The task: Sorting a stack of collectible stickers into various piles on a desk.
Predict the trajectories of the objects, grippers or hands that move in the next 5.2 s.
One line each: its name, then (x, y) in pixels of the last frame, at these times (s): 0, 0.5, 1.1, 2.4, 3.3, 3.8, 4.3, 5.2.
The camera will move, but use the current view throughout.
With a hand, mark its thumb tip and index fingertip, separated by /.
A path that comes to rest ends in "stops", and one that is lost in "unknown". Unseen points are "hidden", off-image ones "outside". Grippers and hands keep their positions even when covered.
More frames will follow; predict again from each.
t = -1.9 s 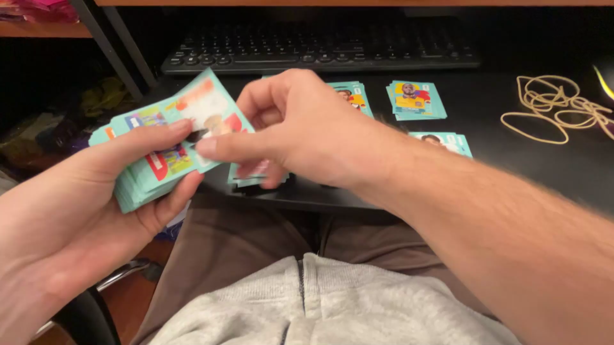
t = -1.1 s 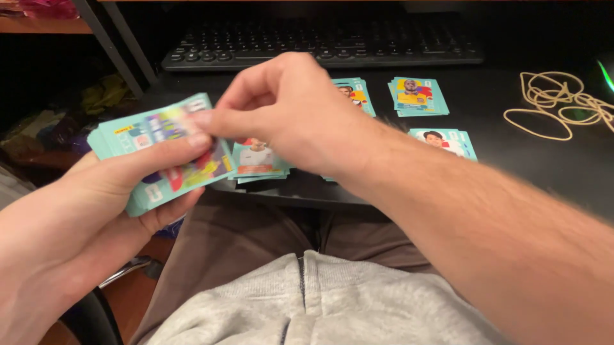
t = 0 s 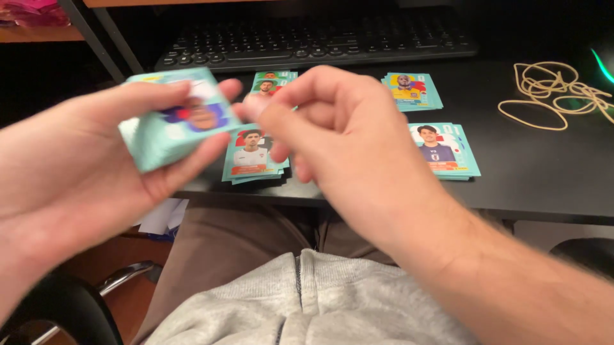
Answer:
stack of teal stickers: (171, 120) (201, 129) (183, 135) (208, 144) (206, 100) (206, 115) (201, 119) (139, 123)
England white-shirt player sticker: (192, 103) (249, 93) (326, 127) (329, 149) stops
Turkey red-shirt player sticker: hidden hidden (211, 123) (243, 128) (256, 80) (265, 73) (269, 75) (227, 145)
left hand: (174, 86)/(213, 88) (234, 91)/(257, 100) (217, 110)/(233, 118) (241, 73)/(264, 81) (263, 65)/(275, 75) (250, 81)/(279, 76) (247, 90)/(264, 80) (161, 98)/(183, 102)
right hand: (257, 109)/(262, 125) (247, 119)/(274, 127) (321, 115)/(324, 88) (298, 89)/(303, 60) (326, 1)/(292, 92) (302, 78)/(303, 106) (284, 81)/(280, 117) (228, 51)/(238, 88)

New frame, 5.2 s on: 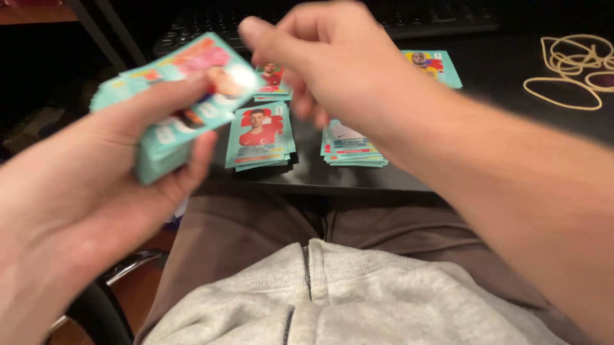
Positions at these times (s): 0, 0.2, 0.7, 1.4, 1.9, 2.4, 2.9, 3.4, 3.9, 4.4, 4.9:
stack of teal stickers: (163, 110) (236, 135) (285, 158) (278, 165) (276, 165) (244, 157) (76, 100) (108, 97) (183, 88) (188, 92) (193, 97)
pink-shirt player sticker: (209, 72) (331, 61) (482, 129) (468, 138) hidden hidden hidden hidden hidden hidden hidden
Japan navy-shirt player sticker: hidden (266, 117) (334, 140) (480, 87) (466, 115) stops
blue-shirt player sticker with orange label: hidden hidden hidden (311, 152) (354, 132) stops
orange team photo sticker: hidden hidden hidden hidden (295, 146) (278, 141) (175, 95) (183, 122) stops
red-shirt player sticker with dark label: hidden hidden hidden hidden hidden hidden (104, 101) (130, 84) (220, 76) (225, 77) (232, 76)
left hand: (188, 82)/(206, 88) (272, 110)/(285, 112) (318, 124)/(334, 122) (312, 134)/(336, 134) (306, 144)/(331, 146) (285, 138)/(311, 134) (148, 103)/(128, 102) (114, 57)/(136, 62) (219, 58)/(239, 61) (233, 75)/(242, 67) (239, 82)/(253, 80)
right hand: (257, 31)/(264, 71) (355, 78)/(354, 90) (398, 106)/(407, 105) (462, 105)/(472, 113) (365, 108)/(373, 123) (313, 112)/(323, 128) (308, 68)/(318, 113) (310, 70)/(312, 95) (242, 103)/(271, 120) (261, 106)/(264, 129) (255, 118)/(283, 125)

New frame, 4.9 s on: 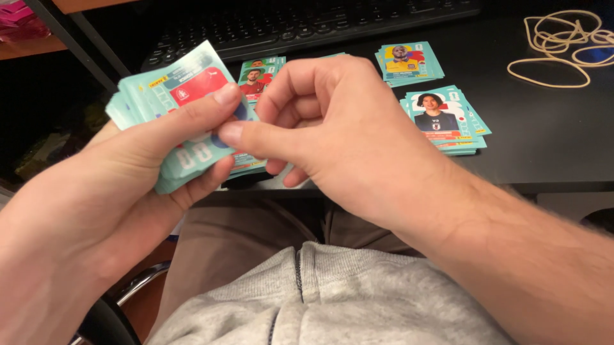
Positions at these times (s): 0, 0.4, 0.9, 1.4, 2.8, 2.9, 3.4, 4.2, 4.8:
stack of teal stickers: (173, 120) (175, 127) (177, 122) (167, 120) (149, 133) (149, 134) (87, 123) (199, 81) (193, 132)
red-shirt player sticker with dark label: (199, 101) (353, 56) (344, 142) (344, 142) hidden hidden hidden hidden hidden
light-blue-shirt player sticker: hidden (210, 108) (241, 93) (339, 109) hidden hidden hidden hidden hidden
blue-shirt player sticker with red label: hidden hidden (185, 84) (200, 101) hidden hidden (329, 137) stops
Norway player sticker: hidden hidden hidden hidden (178, 92) (186, 65) (230, 114) (248, 138) (248, 138)
Son Heung-min pink-shirt sticker: hidden hidden hidden hidden hidden (165, 128) (87, 110) (127, 113) (200, 118)
left hand: (215, 101)/(233, 96) (211, 105)/(223, 100) (207, 98)/(230, 98) (200, 95)/(210, 98) (194, 89)/(213, 96) (183, 80)/(211, 87) (78, 75)/(110, 77) (210, 148)/(214, 88) (160, 101)/(231, 88)
right hand: (232, 136)/(262, 141) (365, 53)/(362, 55) (252, 96)/(284, 112) (331, 97)/(333, 64) (202, 121)/(227, 126) (212, 107)/(219, 115) (223, 107)/(223, 89) (184, 68)/(215, 79) (179, 127)/(210, 36)

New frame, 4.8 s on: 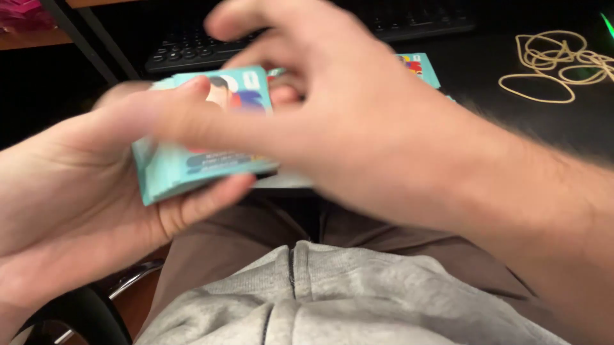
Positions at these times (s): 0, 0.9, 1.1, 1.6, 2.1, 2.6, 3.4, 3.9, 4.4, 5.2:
stack of teal stickers: (201, 132) (196, 158) (201, 158) (211, 179) (160, 153) (123, 150) (141, 163) (134, 160) (172, 158) (174, 169)
Son Heung-min pink-shirt sticker: (226, 123) (284, 135) (310, 125) (436, 139) (410, 118) stops
Norway player sticker: hidden hidden (257, 145) (280, 156) (299, 87) (244, 147) hidden hidden hidden hidden
yellow-shirt player sticker: hidden (220, 149) (220, 149) (234, 167) (208, 139) (192, 132) (247, 159) hidden hidden hidden
white-shirt player sticker with orange label: hidden hidden hidden hidden (156, 153) (136, 141) (187, 150) (237, 141) stops
white-shirt player sticker with green accent: hidden hidden hidden hidden hidden hidden hidden (180, 148) (328, 135) hidden
white-shirt player sticker with dark label: hidden hidden hidden hidden hidden hidden hidden hidden (218, 147) (282, 148)
left hand: (171, 99)/(242, 88) (239, 131)/(266, 126) (245, 130)/(272, 126) (257, 126)/(280, 128) (196, 130)/(220, 136) (175, 128)/(193, 125) (184, 150)/(210, 145) (179, 147)/(199, 141) (218, 146)/(237, 139) (232, 157)/(239, 145)
right hand: (190, 127)/(221, 33) (285, 124)/(301, 154) (277, 113)/(295, 143) (415, 123)/(424, 141) (311, 92)/(307, 82) (179, 107)/(224, 132) (203, 136)/(224, 144) (195, 80)/(226, 116) (327, 122)/(333, 107) (218, 133)/(247, 155)

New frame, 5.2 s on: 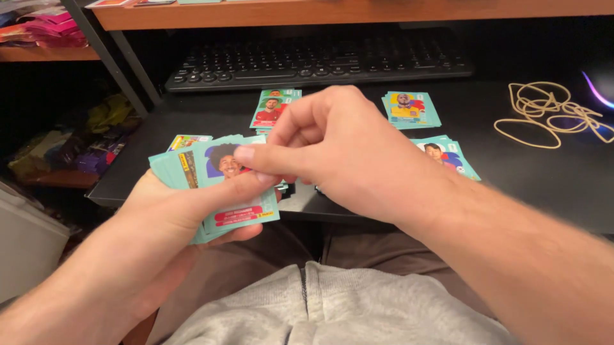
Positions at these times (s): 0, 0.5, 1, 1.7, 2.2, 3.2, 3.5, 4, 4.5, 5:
stack of teal stickers: (201, 190) (210, 192) (216, 191) (200, 185) (204, 190) (176, 178) (110, 148) (121, 137) (162, 150) (137, 153)
white-shirt player sticker with dark label: (303, 173) (338, 175) hidden hidden hidden hidden hidden hidden hidden hidden
curly-haired player sticker: (236, 182) (271, 168) (338, 174) (338, 174) hidden hidden hidden hidden hidden hidden
white-shirt player sticker with blue-red background: hidden (231, 183) (250, 179) (303, 136) (347, 160) (347, 160) hidden hidden hidden hidden
maroon-shirt player sticker: hidden hidden hidden hidden (281, 161) (385, 158) (420, 157) stops
dark team photo sticker: hidden hidden (204, 169) (223, 177) (227, 182) (274, 162) (197, 149) (180, 157) hidden hidden
red team photo sticker with green banner: hidden hidden hidden hidden hidden (189, 178) (123, 148) (130, 131) (200, 144) (221, 136)
left hand: (257, 181)/(261, 167) (260, 181)/(272, 165) (261, 181)/(268, 166) (233, 148)/(260, 158) (258, 164)/(275, 160) (237, 171)/(250, 163) (177, 149)/(169, 142) (147, 124)/(163, 125) (208, 138)/(228, 139) (180, 139)/(202, 141)
right hand: (248, 158)/(271, 180) (285, 147)/(292, 155) (265, 139)/(280, 165) (327, 121)/(322, 131) (327, 137)/(335, 121) (278, 143)/(293, 162) (258, 151)/(258, 161) (238, 170)/(236, 179) (253, 118)/(256, 131) (254, 123)/(254, 145)

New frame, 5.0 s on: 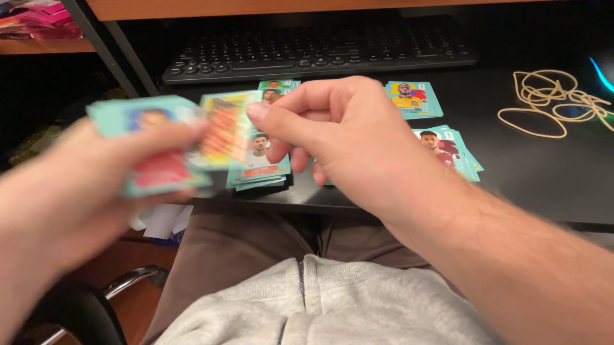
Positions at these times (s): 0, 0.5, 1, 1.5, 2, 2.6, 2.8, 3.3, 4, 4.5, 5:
stack of teal stickers: (144, 146) (103, 116) (198, 139) (217, 157) (229, 158) (227, 159) (235, 171) (270, 159) (220, 147) (159, 126) (157, 126)
red team photo sticker with green banner: (228, 129) (175, 148) (175, 148) (175, 148) (175, 148) (175, 148) (175, 148) (175, 148) hidden hidden hidden
red-shirt player sticker with red label: (159, 149) (117, 119) (231, 138) (314, 121) (336, 159) hidden hidden hidden hidden hidden hidden
bearded light-blue-shirt player sticker: hidden hidden hidden (245, 150) (262, 149) (323, 163) (344, 168) stops
Uruguay sky-blue-shirt player sticker: hidden hidden hidden hidden hidden (255, 153) (267, 159) (446, 133) (450, 174) (450, 174) hidden
orange-shirt player sticker: hidden hidden hidden hidden hidden hidden hidden (313, 149) (461, 52) (256, 77) hidden
Norway player sticker: hidden hidden hidden hidden hidden hidden hidden hidden (259, 133) (207, 106) (220, 104)
left hand: (187, 132)/(209, 134) (151, 120)/(149, 109) (242, 131)/(264, 123) (250, 148)/(272, 141) (254, 144)/(277, 131) (268, 156)/(283, 138) (287, 166)/(296, 150) (321, 152)/(331, 146) (257, 121)/(283, 127) (173, 104)/(200, 105) (177, 106)/(199, 103)
right hand: (262, 116)/(261, 139) (258, 119)/(256, 140) (261, 108)/(270, 126) (334, 109)/(338, 104) (283, 125)/(295, 138) (255, 133)/(283, 153) (277, 142)/(298, 161) (463, 121)/(454, 103) (433, 95)/(418, 90) (272, 64)/(264, 58) (212, 103)/(252, 125)

